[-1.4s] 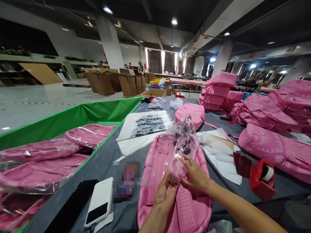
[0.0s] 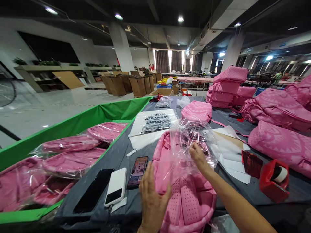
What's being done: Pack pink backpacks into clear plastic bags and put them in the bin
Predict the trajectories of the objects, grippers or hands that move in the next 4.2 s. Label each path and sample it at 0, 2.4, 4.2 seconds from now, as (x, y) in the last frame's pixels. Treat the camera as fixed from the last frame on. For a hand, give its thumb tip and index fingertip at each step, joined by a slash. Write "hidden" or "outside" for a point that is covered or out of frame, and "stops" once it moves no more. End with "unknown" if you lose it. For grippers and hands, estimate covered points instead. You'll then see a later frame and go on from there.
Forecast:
clear plastic bag: (190, 152) (180, 130) (177, 158)
left hand: (165, 175)/(155, 162) (157, 147)/(158, 147) (143, 175)/(139, 174)
right hand: (187, 147)/(189, 150) (203, 143)/(201, 145) (216, 164)/(215, 163)

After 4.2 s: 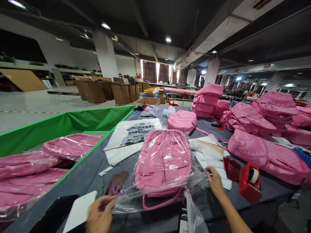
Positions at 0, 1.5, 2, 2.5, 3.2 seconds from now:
clear plastic bag: (163, 173) (201, 164) stops
hang tags with white wrapping: (190, 217) hidden hidden outside (200, 221)

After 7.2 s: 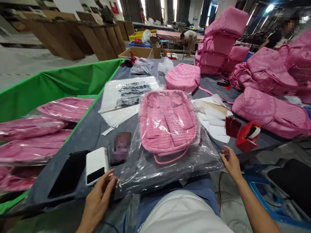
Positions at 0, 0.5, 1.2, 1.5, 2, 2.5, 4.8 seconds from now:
clear plastic bag: (168, 138) (168, 135) (168, 130) (169, 129) (169, 129) (170, 129) (163, 128)
left hand: (117, 177)/(118, 171) (118, 176)/(128, 170) (174, 156)/(166, 151) (170, 150)/(165, 149) (168, 152)/(166, 153) (168, 150)/(166, 152) (168, 145)/(164, 148)
right hand: (218, 153)/(218, 150) (223, 150)/(217, 152) (212, 134)/(211, 138) (212, 134)/(210, 138) (214, 135)/(211, 138) (215, 136)/(212, 138) (230, 142)/(236, 150)

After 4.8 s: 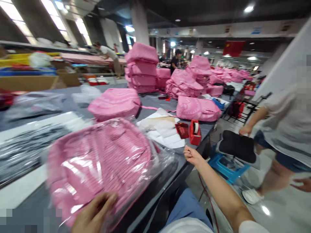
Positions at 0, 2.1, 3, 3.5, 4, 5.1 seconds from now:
clear plastic bag: (106, 173) (104, 168) (112, 169) (111, 170) (111, 170) (121, 161)
left hand: (116, 193)/(116, 199) (116, 204)/(107, 211) (89, 217)/(91, 217) unknown
right hand: (183, 143)/(190, 147) (124, 180)/(133, 170) (177, 139)/(180, 141) (198, 129)/(198, 134) (186, 138)/(190, 145) (99, 222)/(100, 206)

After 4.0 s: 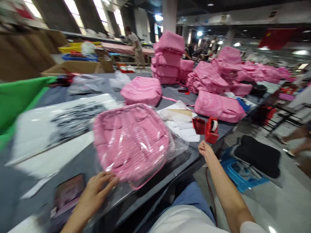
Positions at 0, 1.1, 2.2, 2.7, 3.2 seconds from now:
pink backpack: (131, 142) (131, 142) hidden (92, 113) outside
clear plastic bag: (134, 148) (146, 141) hidden (98, 115) outside
right hand: (202, 135)/(206, 143) (124, 185)/(125, 173) unknown

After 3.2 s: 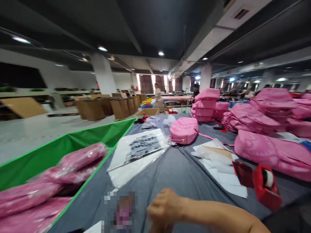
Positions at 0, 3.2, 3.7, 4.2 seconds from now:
right hand: (151, 218)/(152, 219) (193, 195)/(190, 188) unknown

